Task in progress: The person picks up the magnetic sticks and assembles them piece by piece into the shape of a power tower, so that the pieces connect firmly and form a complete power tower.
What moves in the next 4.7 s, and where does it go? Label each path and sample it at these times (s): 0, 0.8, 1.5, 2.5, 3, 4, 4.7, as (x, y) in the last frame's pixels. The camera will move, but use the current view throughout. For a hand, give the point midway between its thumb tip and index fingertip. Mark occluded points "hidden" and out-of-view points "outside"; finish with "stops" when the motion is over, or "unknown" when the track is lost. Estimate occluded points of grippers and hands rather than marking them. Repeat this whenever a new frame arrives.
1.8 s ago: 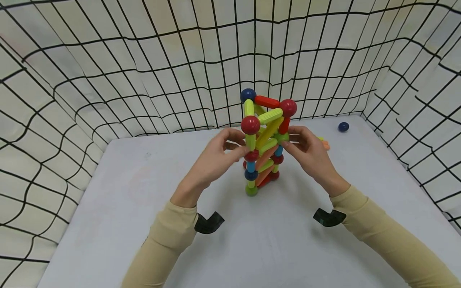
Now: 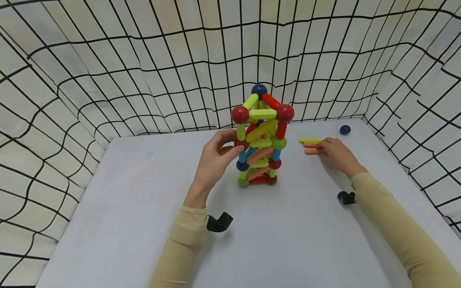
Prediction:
orange magnetic stick: (314, 151) (312, 154) (283, 81) (262, 75) stops
right hand: (309, 152) (301, 153) (274, 84) (262, 80) (300, 117) (313, 146) (298, 147)

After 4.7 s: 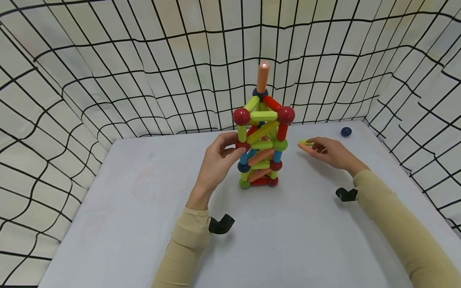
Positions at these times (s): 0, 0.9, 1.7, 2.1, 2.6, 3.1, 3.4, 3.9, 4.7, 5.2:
magnetic stick-and-ball tower: (261, 143) (262, 143) (263, 143) (263, 143) (267, 137) (270, 133) (269, 133) stops
orange magnetic stick: (310, 150) (284, 85) (276, 87) (278, 86) (288, 70) (290, 65) (290, 65) (283, 66) (277, 66) (275, 71)
lime green magnetic stick: (308, 142) (308, 142) (308, 142) (308, 142) (308, 142) (308, 142) (308, 142) (313, 143) (311, 89) (289, 75)
right hand: (299, 148) (279, 87) (271, 89) (276, 110) (280, 91) (284, 86) (299, 105) (303, 142) (299, 97) (280, 84)

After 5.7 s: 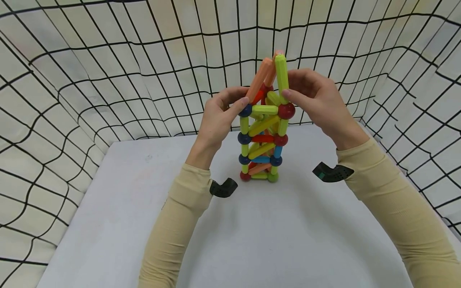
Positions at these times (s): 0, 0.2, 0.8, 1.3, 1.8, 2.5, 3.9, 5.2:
magnetic stick-and-ball tower: (263, 137) (263, 137) (263, 137) (264, 139) (265, 144) stops
orange magnetic stick: (259, 80) (258, 80) (258, 80) (259, 84) (263, 91) (264, 94) (263, 92) (263, 89)
orange magnetic stick: (272, 74) (272, 74) (272, 74) (272, 70) (261, 75) (261, 76) (257, 79) (257, 79)
dark blue magnetic ball: (343, 133) (343, 133) (343, 133) (343, 133) (343, 133) (336, 134) (289, 38) (272, 52)
left hand: (239, 96) (239, 97) (239, 99) (238, 110) (249, 120) (250, 123) (249, 110) (249, 107)
right hand: (274, 86) (275, 87) (275, 88) (319, 91) (336, 127) (326, 132) (284, 37) (266, 50)

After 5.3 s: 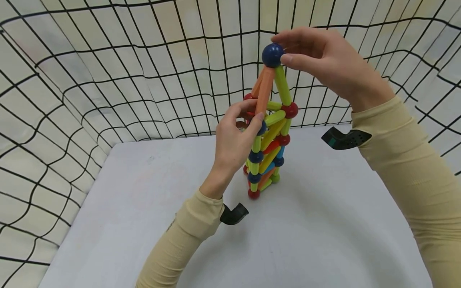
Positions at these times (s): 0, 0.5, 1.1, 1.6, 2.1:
left hand: (250, 108) (240, 94) (247, 90) (246, 91) (239, 117)
right hand: (272, 55) (284, 103) (280, 112) stops

